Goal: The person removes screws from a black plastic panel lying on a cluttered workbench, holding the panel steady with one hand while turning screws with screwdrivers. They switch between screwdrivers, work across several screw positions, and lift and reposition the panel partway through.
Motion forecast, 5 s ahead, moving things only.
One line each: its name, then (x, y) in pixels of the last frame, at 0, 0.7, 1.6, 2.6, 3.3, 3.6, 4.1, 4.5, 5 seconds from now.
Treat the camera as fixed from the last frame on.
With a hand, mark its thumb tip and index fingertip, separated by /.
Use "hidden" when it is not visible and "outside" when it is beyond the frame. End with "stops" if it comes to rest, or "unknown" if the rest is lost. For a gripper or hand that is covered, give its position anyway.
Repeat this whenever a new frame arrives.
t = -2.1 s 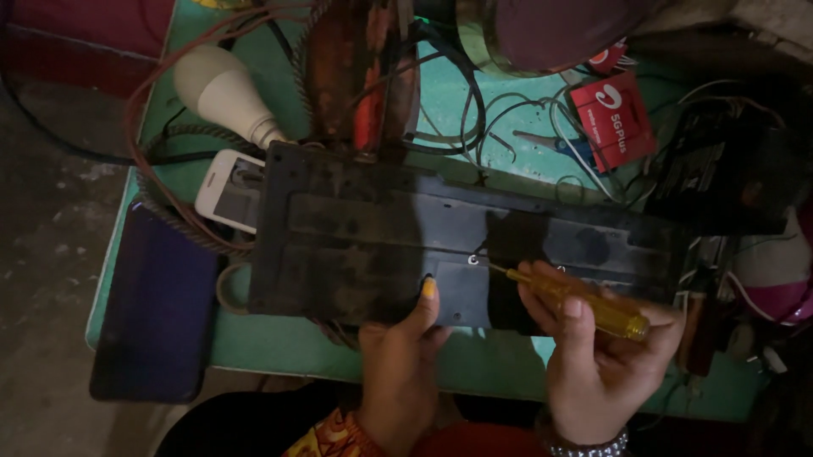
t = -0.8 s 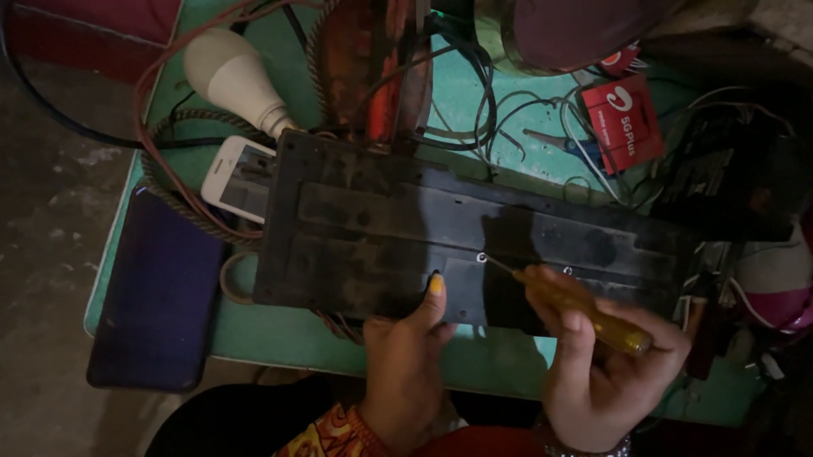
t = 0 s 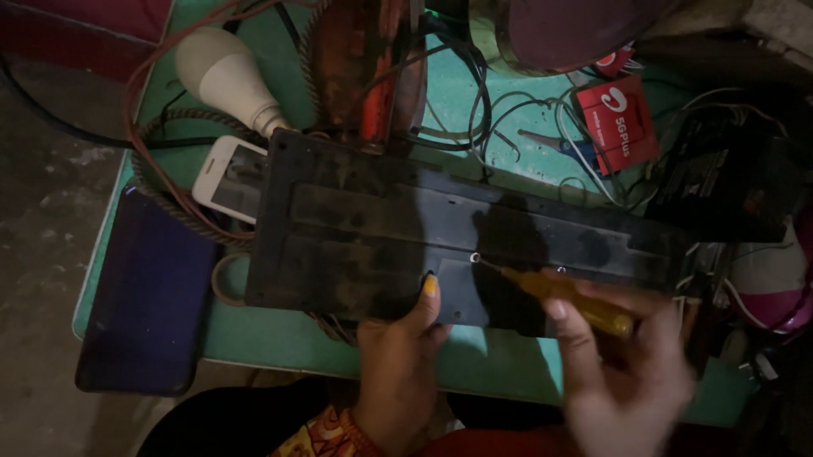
yellow-handled screwdriver: (559, 294) (536, 284) (534, 282) (543, 300) (541, 294) (533, 285) (524, 280) (539, 295) (534, 288)
left hand: (430, 284)/(438, 292) (427, 283)/(434, 318) (428, 288)/(422, 326) (436, 291)/(437, 289) (436, 291)/(440, 312) (435, 290)/(445, 317) (432, 292)/(437, 298) (433, 294)/(439, 297) (436, 291)/(439, 311)
right hand: (571, 305)/(600, 291) (527, 293)/(517, 292) (570, 320)/(511, 272) (540, 304)/(529, 293) (530, 304)/(524, 289) (539, 303)/(521, 281) (558, 297)/(512, 273) (548, 317)/(518, 286) (531, 307)/(519, 284)

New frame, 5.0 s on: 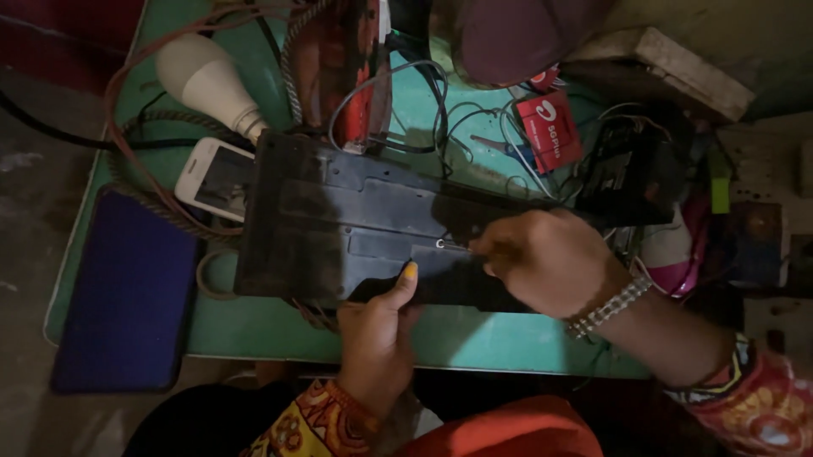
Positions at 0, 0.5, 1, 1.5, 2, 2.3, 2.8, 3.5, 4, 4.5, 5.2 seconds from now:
yellow-handled screwdriver: (488, 253) (479, 249) (516, 270) (502, 259) (495, 246) (493, 240) (468, 241) (458, 239) (496, 244) (488, 256) (494, 251)
left hand: (406, 264)/(409, 283) (409, 270)/(407, 265) (410, 267)/(415, 275) (411, 263)/(421, 272) (410, 256)/(419, 266) (409, 259)/(408, 285) (406, 260)/(413, 289) (405, 265)/(408, 289) (406, 264)/(412, 289) (407, 261)/(421, 277) (412, 262)/(416, 302)
right hand: (487, 268)/(476, 251) (515, 262)/(473, 245) (516, 274)/(506, 255) (505, 262)/(493, 248) (490, 246)/(483, 244) (481, 242)/(471, 234) (485, 250)/(478, 250) (497, 272)/(504, 258) (503, 253)/(509, 249) (477, 258)/(476, 264) (475, 254)/(477, 254)

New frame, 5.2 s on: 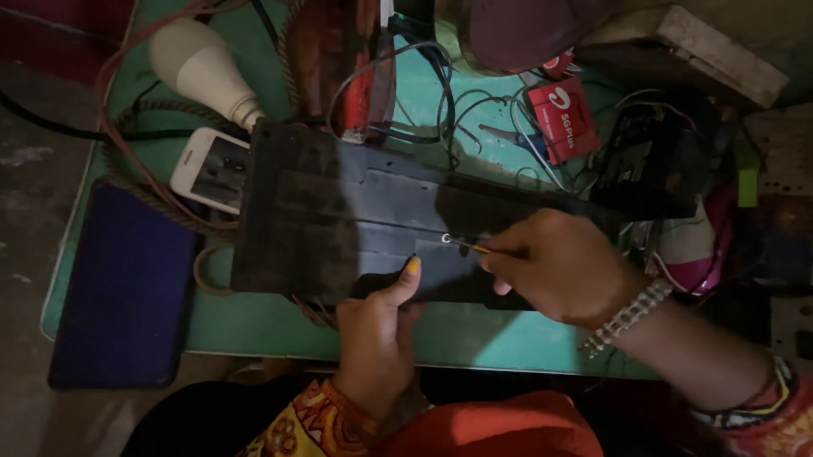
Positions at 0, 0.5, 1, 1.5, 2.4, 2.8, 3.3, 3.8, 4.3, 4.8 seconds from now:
yellow-handled screwdriver: (498, 255) (493, 251) (493, 248) (494, 249) (481, 247) (568, 239) (498, 287) (490, 281) (487, 267) (491, 257)
left hand: (411, 266)/(415, 307) (404, 264)/(415, 286) (417, 278)/(421, 295) (404, 264)/(415, 274) (416, 294)/(420, 307) (410, 261)/(417, 267) (411, 258)/(407, 252) (411, 257)/(406, 253) (414, 261)/(410, 255) (411, 256)/(394, 250)
right hand: (477, 258)/(480, 258) (483, 263)/(473, 249) (478, 263)/(476, 252) (485, 264)/(472, 242) (511, 266)/(491, 249) (562, 261)/(557, 248) (518, 271)/(499, 271) (498, 275)/(484, 272) (492, 269)/(485, 262) (490, 265)/(487, 260)

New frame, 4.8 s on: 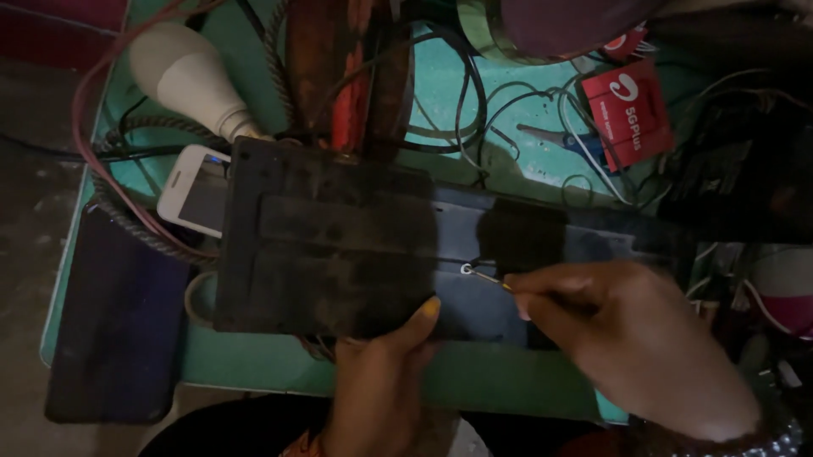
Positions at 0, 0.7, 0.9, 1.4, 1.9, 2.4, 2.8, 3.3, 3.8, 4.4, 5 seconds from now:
yellow-handled screwdriver: (527, 294) (521, 290) (514, 275) (501, 278) (547, 305) (536, 302) (496, 289) (508, 297) (509, 290) (587, 319) (531, 323)
left hand: (428, 294)/(410, 280) (428, 299)/(423, 290) (428, 305)/(431, 298) (424, 307)/(428, 300) (433, 309)/(446, 315) (429, 312)/(435, 320) (423, 312)/(422, 304) (422, 312)/(424, 306) (420, 309)/(421, 304) (424, 303)/(421, 295) (427, 300)/(435, 300)
right hand: (525, 307)/(522, 296) (522, 304)/(515, 291) (512, 284)/(516, 282) (538, 309)/(517, 283) (538, 315)/(534, 303) (529, 321)/(524, 311) (513, 303)/(513, 303) (502, 294)/(504, 295) (494, 304)/(491, 294) (562, 334)/(563, 294) (533, 336)/(529, 308)

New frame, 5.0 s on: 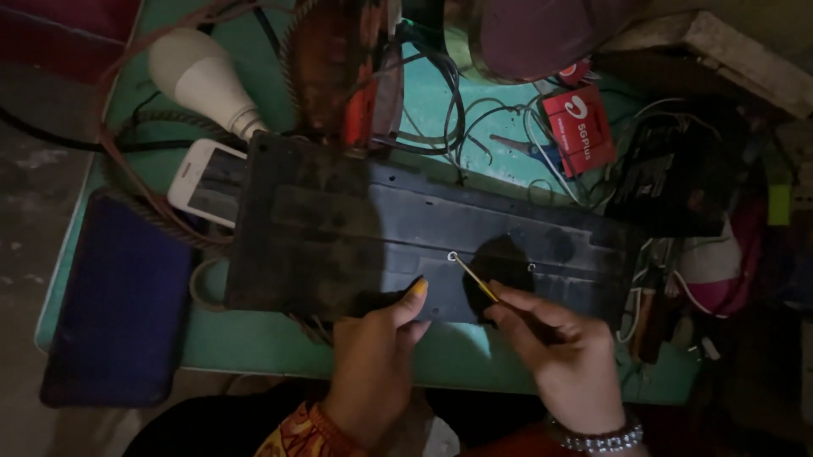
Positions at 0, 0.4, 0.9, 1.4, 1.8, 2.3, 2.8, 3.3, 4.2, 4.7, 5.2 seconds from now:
yellow-handled screwdriver: (503, 306) (507, 290) (501, 288) (498, 293) (503, 280) (508, 293) (504, 288) (490, 283) (476, 299) (482, 287) (488, 274)
right hand: (504, 316)/(501, 293) (503, 293)/(495, 279) (492, 293)/(489, 283) (492, 300)/(486, 290) (504, 294)/(494, 274) (509, 306)/(499, 277) (504, 301)/(496, 277) (514, 314)/(485, 280) (508, 345)/(478, 300) (502, 322)/(487, 287) (508, 296)/(488, 273)

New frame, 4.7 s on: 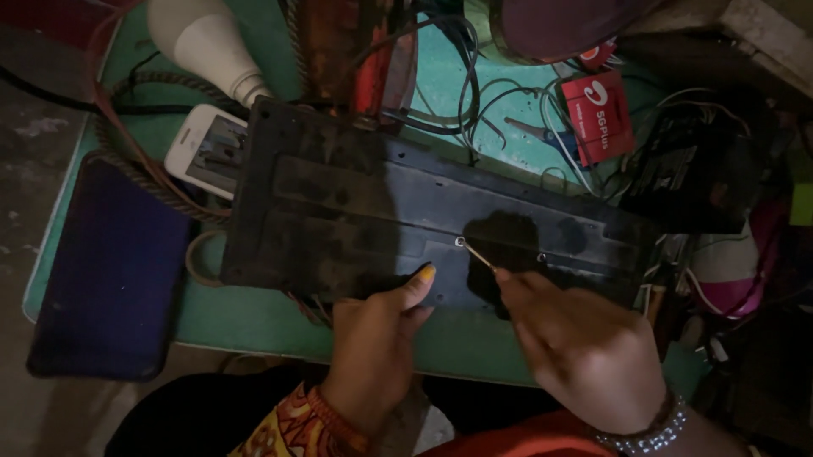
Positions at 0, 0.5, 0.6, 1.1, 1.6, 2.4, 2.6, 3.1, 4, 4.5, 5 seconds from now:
yellow-handled screwdriver: (500, 274) (507, 260) (508, 259) (508, 244) (492, 246) (478, 248) (485, 251) (523, 278) (519, 272) (510, 253) (549, 269)
left hand: (425, 272)/(421, 262) (426, 271)/(423, 265) (426, 272)/(422, 262) (423, 275)/(417, 261) (416, 271)/(426, 278) (419, 270)/(418, 280) (429, 280)/(430, 290) (427, 269)/(429, 271) (429, 272)/(434, 275) stops
right hand: (519, 311)/(506, 274) (527, 284)/(508, 259) (523, 281)/(507, 259) (507, 243)/(508, 246) (492, 251)/(515, 279) (509, 279)/(502, 255) (518, 279)/(498, 244) (512, 287)/(508, 257) (507, 284)/(504, 270) (518, 277)/(514, 268) (561, 287)/(560, 259)

